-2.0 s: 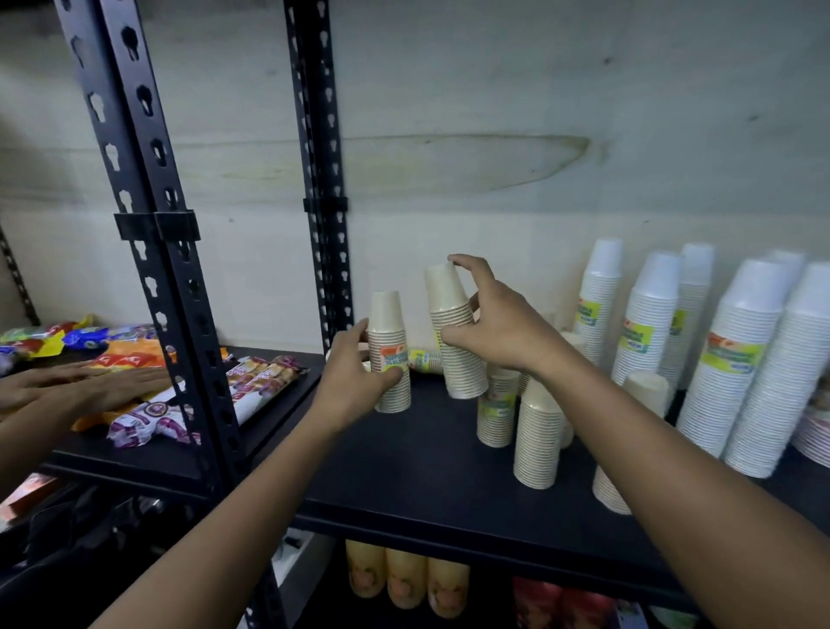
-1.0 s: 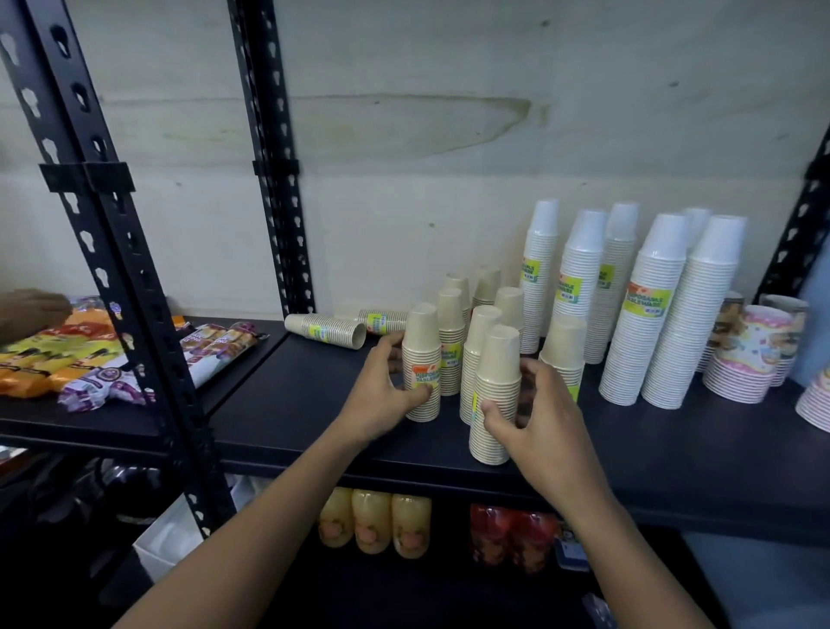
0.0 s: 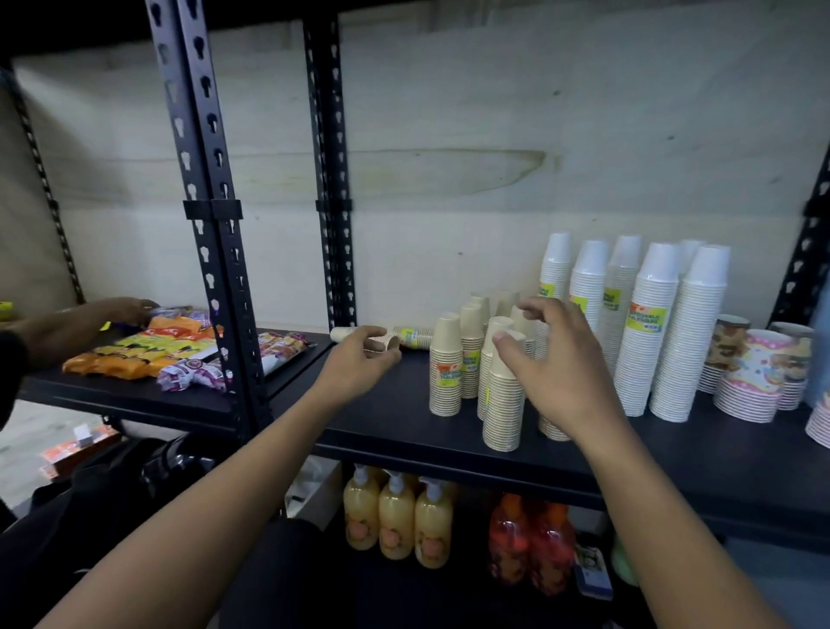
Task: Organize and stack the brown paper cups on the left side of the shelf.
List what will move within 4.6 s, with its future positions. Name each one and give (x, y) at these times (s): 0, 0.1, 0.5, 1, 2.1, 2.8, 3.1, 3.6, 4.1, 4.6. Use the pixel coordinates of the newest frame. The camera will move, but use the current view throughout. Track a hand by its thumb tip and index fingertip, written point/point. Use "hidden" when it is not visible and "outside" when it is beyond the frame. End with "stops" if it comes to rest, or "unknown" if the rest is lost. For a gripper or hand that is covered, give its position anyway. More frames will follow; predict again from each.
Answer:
brown paper cup stack: (363, 338) (363, 338) (363, 338) (363, 338) (346, 310) (332, 316) (331, 320) stops
brown paper cup stack: (414, 337) (414, 337) (414, 337) (414, 337) (404, 310) (371, 318) (364, 316) stops
left hand: (400, 347)/(387, 333) (381, 353)/(368, 341) (343, 356)/(327, 352) (351, 326)/(334, 334) (349, 297)/(324, 284) (343, 315)/(323, 289) (343, 325)/(318, 296) (335, 322)/(321, 313) (436, 375)/(432, 358) (463, 387)/(432, 350)
right hand: (499, 336)/(518, 303) (468, 330)/(481, 299) (366, 337)/(366, 318) (397, 346)/(409, 312) (408, 321)/(418, 305) (372, 326)/(378, 320) (367, 326)/(376, 319) (358, 330)/(366, 317) (433, 351)/(431, 334) (497, 398)/(515, 374)

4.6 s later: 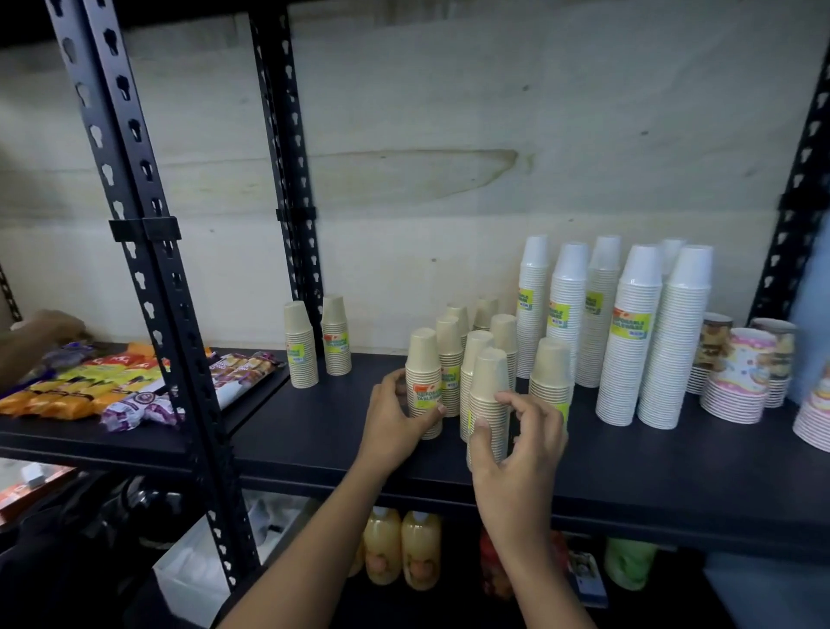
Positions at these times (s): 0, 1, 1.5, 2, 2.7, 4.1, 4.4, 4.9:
brown paper cup stack: (424, 383) (391, 373) (352, 360) (365, 353) (379, 341) (382, 328) stops
brown paper cup stack: (489, 409) (463, 387) (386, 350) (401, 355) (409, 342) (406, 329) (402, 317) (402, 317)
left hand: (443, 409)/(408, 369) (411, 396)/(376, 372) (367, 381)/(343, 357) (379, 374)/(359, 349) (385, 373)/(373, 348) (382, 372)/(366, 356) (373, 381)/(371, 376) (446, 402)/(437, 390)
right hand: (480, 426)/(498, 398) (437, 425)/(481, 379) (377, 375)/(401, 340) (393, 382)/(417, 346) (400, 368)/(421, 352) (393, 356)/(429, 333) (376, 362)/(395, 337) (463, 412)/(472, 388)

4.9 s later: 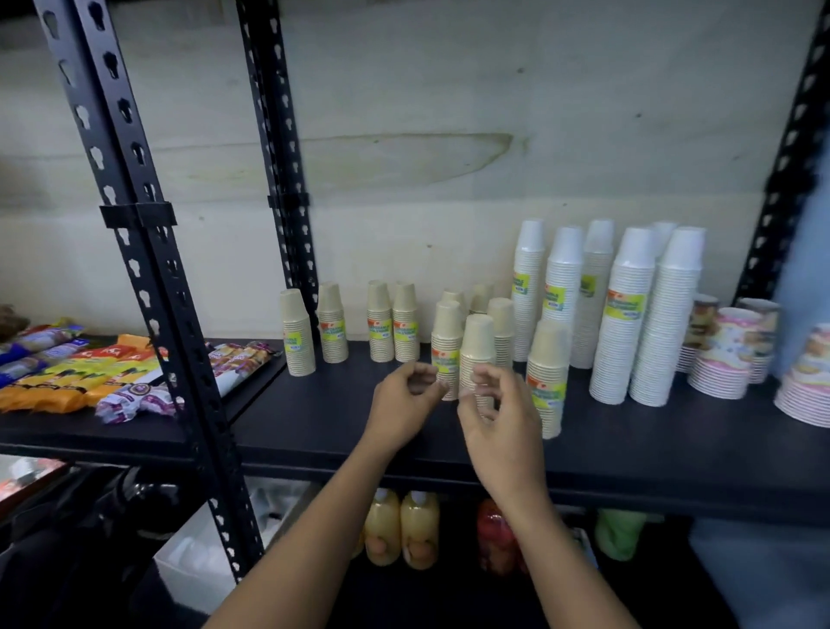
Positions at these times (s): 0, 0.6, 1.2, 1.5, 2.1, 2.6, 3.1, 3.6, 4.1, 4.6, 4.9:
brown paper cup stack: (477, 363) (480, 363) (469, 364) (397, 347) (340, 337) (354, 326) (354, 326) (360, 324) (367, 320) stops
brown paper cup stack: (546, 379) (547, 374) (538, 376) (457, 370) (382, 335) (390, 327) (392, 327) (394, 326) (394, 322) stops
left hand: (447, 384)/(437, 373) (507, 394)/(459, 362) (489, 389)/(451, 368) (420, 369)/(387, 352) (361, 363)/(341, 348) (378, 351)/(358, 334) (366, 367)/(353, 336) (371, 366)/(359, 339) (384, 364)/(367, 343) stops
right hand: (465, 393)/(474, 369) (538, 404)/(577, 373) (529, 408)/(563, 375) (451, 405)/(480, 368) (382, 364)/(407, 333) (392, 357)/(416, 332) (395, 362)/(419, 337) stops

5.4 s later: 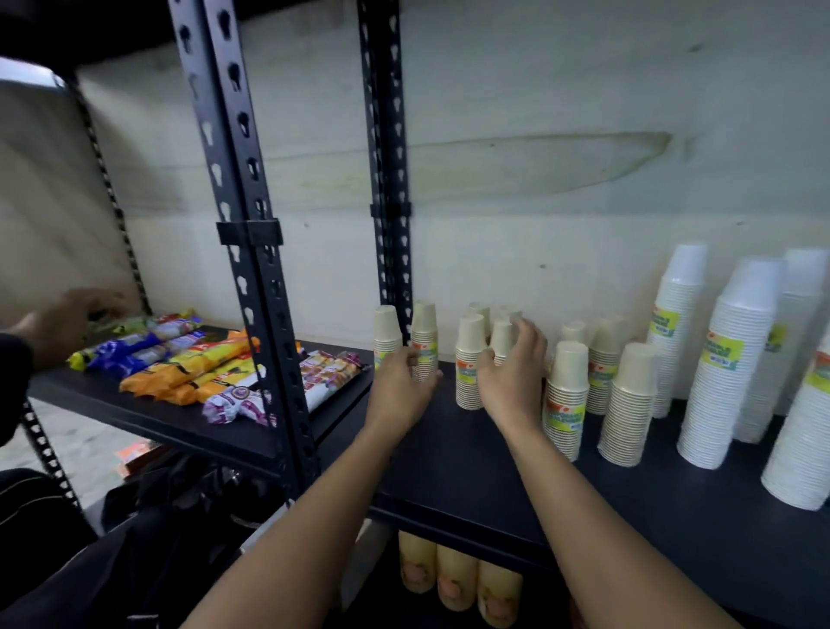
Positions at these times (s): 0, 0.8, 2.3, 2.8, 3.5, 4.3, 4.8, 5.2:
brown paper cup stack: (386, 340) (386, 349) (438, 366) (455, 377) (459, 374) (467, 370) stops
brown paper cup stack: (424, 341) (421, 344) (483, 389) (491, 389) (491, 380) (516, 389) stops
left hand: (440, 371)/(420, 353) (396, 370)/(368, 352) (456, 400)/(429, 369) (471, 416)/(444, 380) (460, 418)/(451, 385) (459, 422)/(436, 397) (543, 448)/(522, 425) (579, 446)/(530, 398)
right hand: (489, 351)/(511, 321) (413, 321)/(428, 293) (473, 394)/(499, 373) (477, 414)/(516, 382) (485, 419)/(515, 393) (484, 427)/(514, 412) (586, 471)/(588, 468) (646, 449)/(677, 423)

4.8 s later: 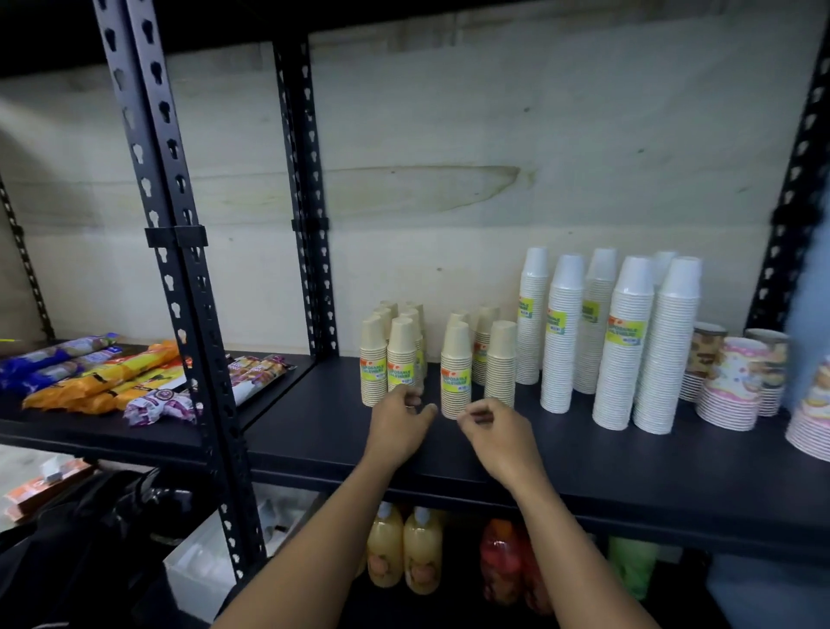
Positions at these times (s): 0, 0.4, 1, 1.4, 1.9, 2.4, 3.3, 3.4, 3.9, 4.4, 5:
brown paper cup stack: (455, 370) (455, 370) (455, 370) (442, 370) (356, 367) (360, 374) stops
brown paper cup stack: (501, 366) (501, 366) (500, 369) (495, 373) (403, 375) (397, 377) stops
left hand: (434, 405)/(420, 390) (462, 402)/(427, 371) (463, 398)/(443, 374) (447, 401)/(430, 375) (364, 396)/(347, 372) (364, 403)/(351, 378) (359, 409)/(354, 379) (359, 409)/(354, 379) (360, 413)/(351, 380) (413, 399)/(417, 407) (466, 379)/(445, 363)
right hand: (462, 414)/(465, 413) (506, 396)/(530, 377) (503, 399)/(505, 370) (490, 406)/(502, 378) (393, 406)/(420, 381) (374, 405)/(411, 380) (380, 414)/(408, 387) (381, 414)/(408, 389) (377, 414)/(409, 389) (462, 406)/(473, 403) (492, 370)/(507, 357)

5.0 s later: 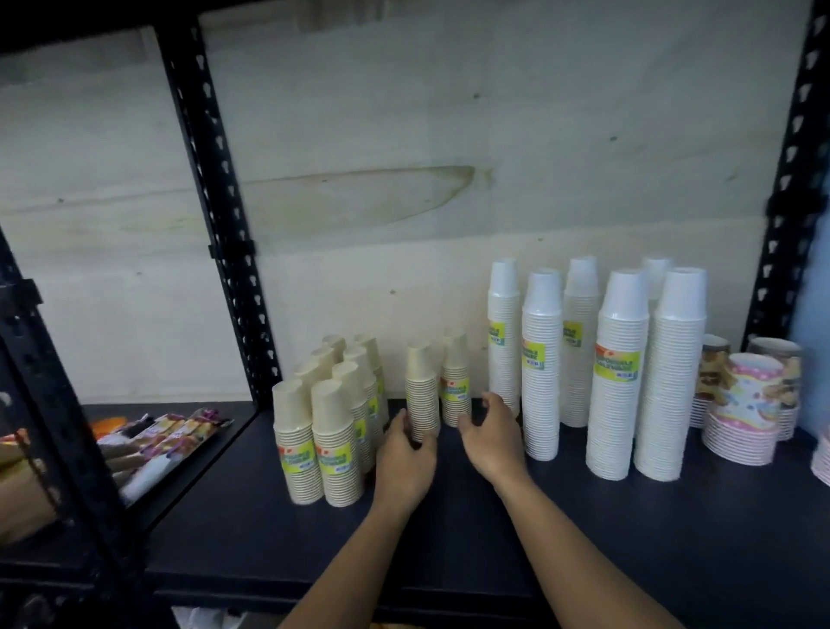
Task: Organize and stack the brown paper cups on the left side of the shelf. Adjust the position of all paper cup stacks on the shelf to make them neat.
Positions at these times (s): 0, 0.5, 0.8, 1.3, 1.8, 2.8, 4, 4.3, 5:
brown paper cup stack: (421, 392) (421, 389) (423, 389) (437, 416) (371, 464) (267, 475) stops
brown paper cup stack: (455, 380) (455, 376) (455, 376) (473, 405) (414, 454) (318, 477) (305, 480) stops
left hand: (431, 429)/(406, 408) (422, 418)/(406, 383) (433, 424)/(419, 391) (453, 461)/(427, 423) (387, 517)/(362, 470) (280, 524)/(250, 474) (285, 526)/(260, 481) (260, 536)/(243, 524) (462, 500)/(460, 490)
right hand: (462, 414)/(480, 393) (444, 400)/(460, 384) (446, 401)/(467, 378) (462, 430)/(478, 401) (401, 483)/(422, 441) (318, 528)/(347, 471) (304, 528)/(335, 484) (310, 528)/(353, 472) (513, 523)/(521, 518)

